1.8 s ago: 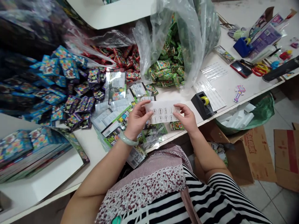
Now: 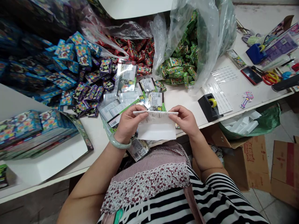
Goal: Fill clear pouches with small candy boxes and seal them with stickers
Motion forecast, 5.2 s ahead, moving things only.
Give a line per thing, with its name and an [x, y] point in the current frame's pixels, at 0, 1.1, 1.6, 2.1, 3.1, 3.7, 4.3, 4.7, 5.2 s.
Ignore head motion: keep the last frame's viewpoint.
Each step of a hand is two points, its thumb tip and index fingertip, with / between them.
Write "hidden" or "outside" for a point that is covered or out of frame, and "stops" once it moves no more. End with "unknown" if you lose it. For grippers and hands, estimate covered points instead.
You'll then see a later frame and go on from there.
white sticker sheet: [156, 124] [153, 134] [152, 132] [152, 133] [164, 115] [177, 111] [187, 112] stops
small green candy box: [183, 124] [183, 124] [183, 124] [183, 124] [183, 124] [193, 117] [183, 118] [187, 119] [187, 119]
left hand: [149, 114]/[145, 114] [154, 117]/[151, 120] [149, 115]/[145, 121] [151, 116]/[145, 122] [154, 110]/[149, 108] [168, 107]/[167, 102] [179, 116]/[181, 113] [179, 125]/[182, 118] [178, 125]/[183, 117]
right hand: [168, 116]/[169, 115] [161, 119]/[164, 121] [161, 120]/[165, 121] [160, 122]/[165, 123] [182, 116]/[184, 107] [195, 122]/[194, 114] [185, 122]/[182, 118] [193, 108]/[191, 107] [204, 104]/[203, 104]

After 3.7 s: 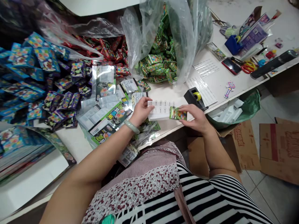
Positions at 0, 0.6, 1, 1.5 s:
white sticker sheet: [161, 110] [171, 109] stops
small green candy box: [178, 113] [170, 116] [174, 116] [173, 116]
left hand: [153, 107]/[151, 101] [166, 114]/[168, 111] [168, 123]/[170, 116] [166, 123]/[170, 115]
right hand: [180, 118]/[179, 110] [173, 120]/[170, 116] [180, 104]/[178, 103] [187, 100]/[187, 99]

